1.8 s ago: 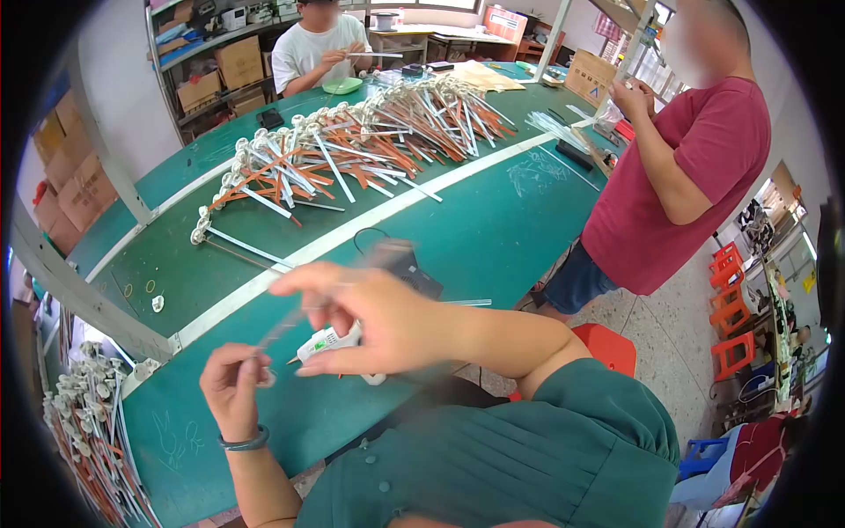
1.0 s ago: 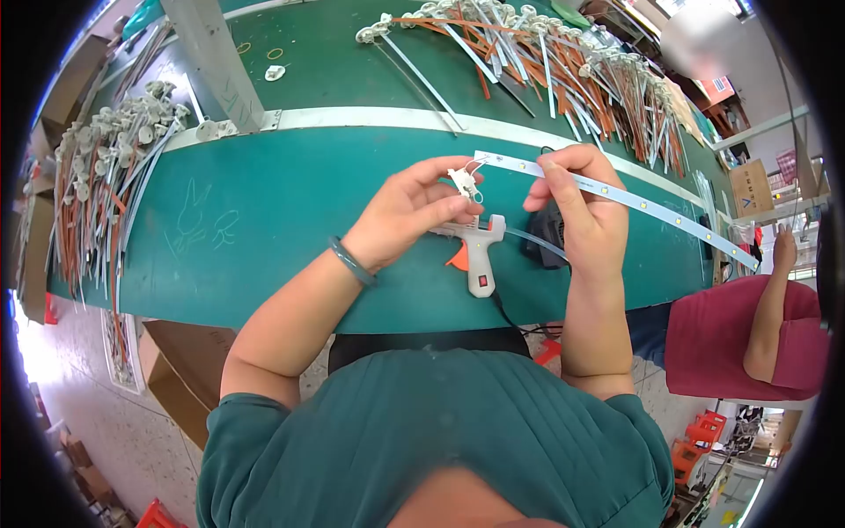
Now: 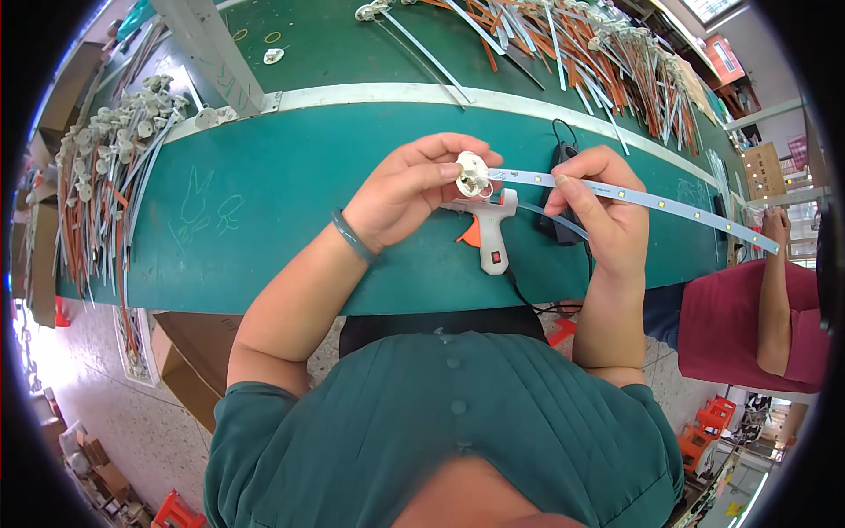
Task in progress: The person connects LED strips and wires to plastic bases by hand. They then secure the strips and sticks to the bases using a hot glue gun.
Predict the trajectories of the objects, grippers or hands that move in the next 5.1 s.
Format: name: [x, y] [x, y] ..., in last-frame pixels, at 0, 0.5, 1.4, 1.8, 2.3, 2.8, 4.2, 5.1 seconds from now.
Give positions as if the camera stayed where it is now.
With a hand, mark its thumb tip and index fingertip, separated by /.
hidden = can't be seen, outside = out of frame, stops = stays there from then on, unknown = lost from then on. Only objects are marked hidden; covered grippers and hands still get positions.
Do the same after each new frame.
white hot glue gun: [488, 219] [488, 219] [488, 219] [488, 219] [488, 219] [488, 219] [432, 210] [443, 202]
LED strip with round white base: [627, 197] [627, 201] [625, 193] [627, 206] [640, 178] [534, 107] [357, 116] [310, 145]
left hand: [456, 162]/[483, 148] [470, 179]/[489, 144] [471, 181]/[486, 150] [470, 187]/[479, 151] [473, 209]/[483, 164] [440, 213]/[447, 180] [353, 192]/[346, 193] [352, 196]/[356, 191]
right hand: [566, 183]/[561, 178] [541, 177]/[543, 170] [518, 175]/[514, 180] [513, 179]/[509, 184] [508, 188]/[511, 190] [502, 227]/[503, 232] [432, 250]/[423, 235] [443, 241]/[436, 225]

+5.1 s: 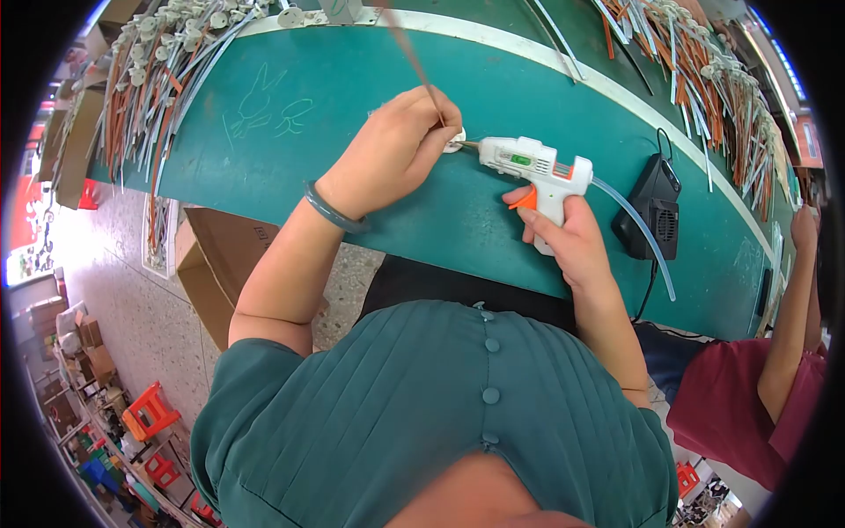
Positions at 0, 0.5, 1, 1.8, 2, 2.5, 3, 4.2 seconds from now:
white hot glue gun: [539, 168] [536, 168] [535, 166] [525, 191] [600, 206] [626, 213] [621, 210] hidden
LED strip with round white base: [413, 61] [452, 57] [427, 45] [387, 28] [380, 27] [562, 60] outside outside
left hand: [446, 129]/[451, 125] [456, 130]/[468, 115] unknown
right hand: [527, 209]/[523, 190] [528, 209]/[522, 191] [523, 206]/[522, 190] [519, 230]/[520, 207] [576, 247]/[574, 211] [601, 248]/[601, 216] [597, 249]/[591, 221] [602, 235]/[602, 205]

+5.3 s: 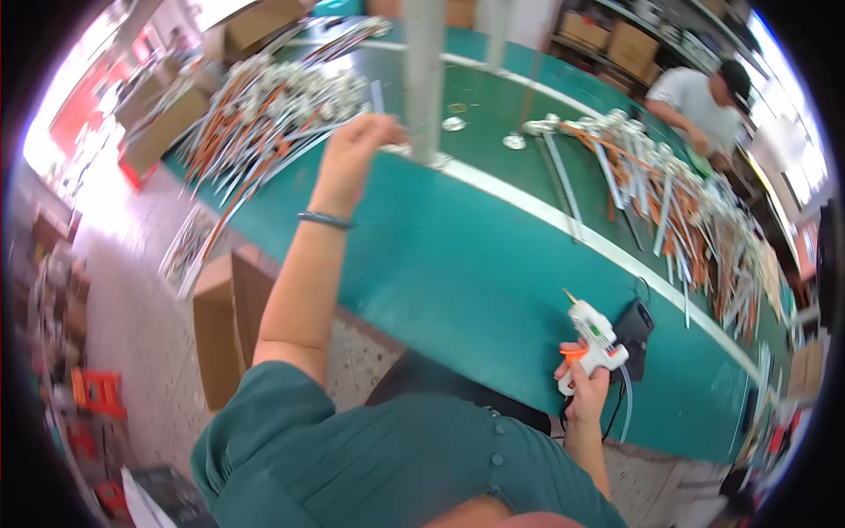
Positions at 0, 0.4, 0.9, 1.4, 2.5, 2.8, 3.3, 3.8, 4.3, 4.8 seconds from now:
white hot glue gun: [597, 341] [596, 340] [592, 336] [579, 339] [581, 331] [580, 331] [580, 331] [582, 333] [582, 330] [589, 334]
LED strip with round white base: hidden hidden [418, 207] [562, 245] [519, 233] [552, 241] [489, 202] [511, 80] [494, 80] [494, 80]
left hand: [388, 132]/[393, 145] [377, 130]/[368, 130] [432, 246]/[431, 249] [526, 281]/[522, 276] [510, 275]/[523, 268] [518, 275]/[533, 264] [512, 175]/[520, 173] [503, 113]/[500, 112] [413, 175]/[410, 176] [289, 145]/[278, 125]
right hand: [573, 361]/[579, 339] [572, 362]/[576, 344] [570, 362]/[574, 342] [563, 362]/[563, 343] [567, 354]/[565, 335] [565, 355]/[562, 341] [565, 355]/[563, 339] [567, 356]/[564, 341] [569, 351]/[560, 341] [572, 356]/[572, 336]

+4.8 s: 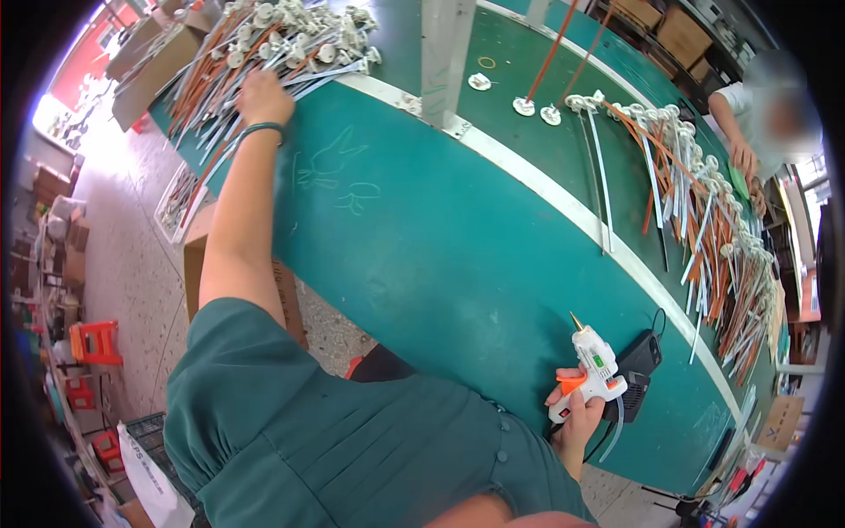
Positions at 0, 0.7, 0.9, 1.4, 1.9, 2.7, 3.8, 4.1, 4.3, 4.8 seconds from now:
white hot glue gun: [597, 368] [598, 367] [598, 366] [598, 366] [601, 365] [594, 368] [592, 367] [588, 370] [564, 372] [547, 349]
LED strip with round white base: hidden hidden hidden hidden hidden [221, 157] [481, 293] [485, 219] [563, 251] [561, 248]
left hand: [280, 94]/[268, 71] [270, 85]/[269, 68] [271, 84]/[271, 75] [278, 90]/[278, 69] [275, 106]/[256, 74] [209, 186]/[205, 178] [450, 350]/[449, 354] [487, 293]/[492, 285] [508, 299]/[518, 293] [505, 295]/[512, 291]
right hand: [574, 390]/[579, 365] [579, 391]/[581, 364] [578, 391]/[580, 365] [580, 390]/[582, 364] [581, 389]/[584, 364] [576, 386]/[580, 361] [571, 385]/[577, 359] [568, 390]/[570, 368] [550, 395]/[550, 374] [531, 373]/[525, 362]

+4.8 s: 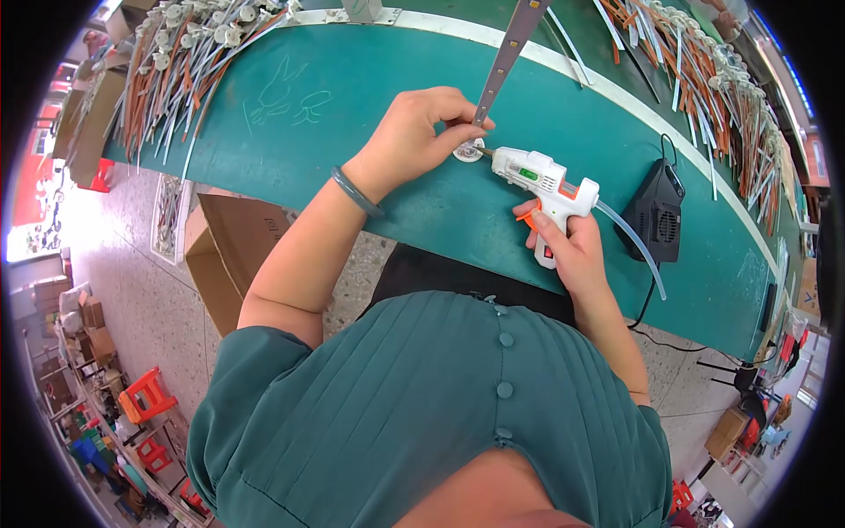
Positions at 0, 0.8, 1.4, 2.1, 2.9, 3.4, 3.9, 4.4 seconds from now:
white hot glue gun: [545, 183] [533, 184] [558, 192] [553, 178] [594, 183] [585, 182] stops
LED strip with round white base: [506, 55] [500, 60] [506, 57] [504, 61] outside outside outside outside
left hand: [472, 132]/[479, 125] [477, 130]/[484, 123] [480, 131]/[505, 121] [481, 132]/[505, 125] [461, 34]/[467, 24] outside [300, 30]/[302, 26] [299, 34]/[292, 29]
right hand: [536, 215]/[527, 206] [519, 218]/[523, 210] [551, 221]/[541, 210] [546, 206]/[540, 200] [590, 217]/[569, 193] [578, 212]/[561, 192] [576, 210]/[558, 194] [577, 209]/[564, 187]

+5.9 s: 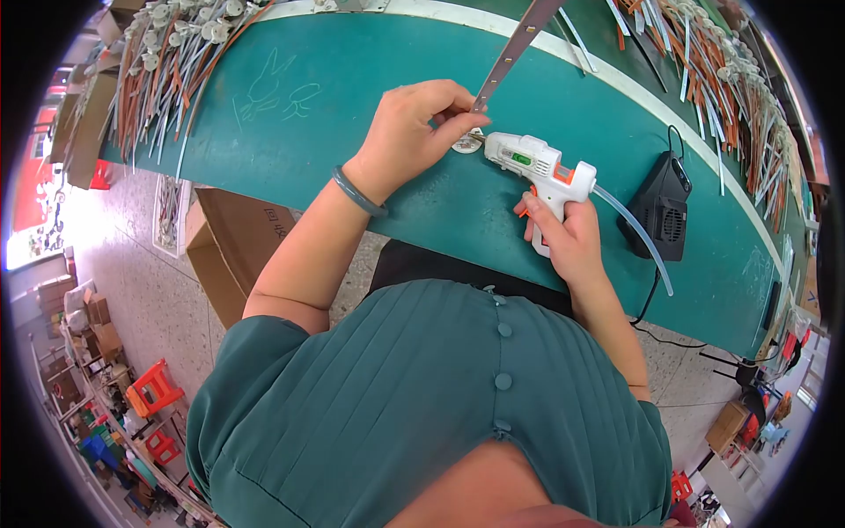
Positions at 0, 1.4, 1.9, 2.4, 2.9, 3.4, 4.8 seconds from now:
white hot glue gun: [541, 169] [546, 158] [544, 157] [580, 160] [576, 162] [572, 160] [564, 162]
LED strip with round white base: [512, 50] [473, 28] [469, 24] outside outside outside outside
LED strip with round white base: hidden hidden hidden hidden hidden [202, 74] [489, 19]
left hand: [480, 122]/[468, 113] [471, 106]/[484, 99] [469, 108]/[481, 101] outside outside [195, 59]/[210, 58] [482, 95]/[480, 90]
right hand: [529, 200]/[527, 193] [538, 184]/[529, 173] [536, 186]/[530, 180] [578, 191]/[559, 168] [571, 192]/[553, 171] [569, 191]/[553, 167] [553, 190]/[541, 174]

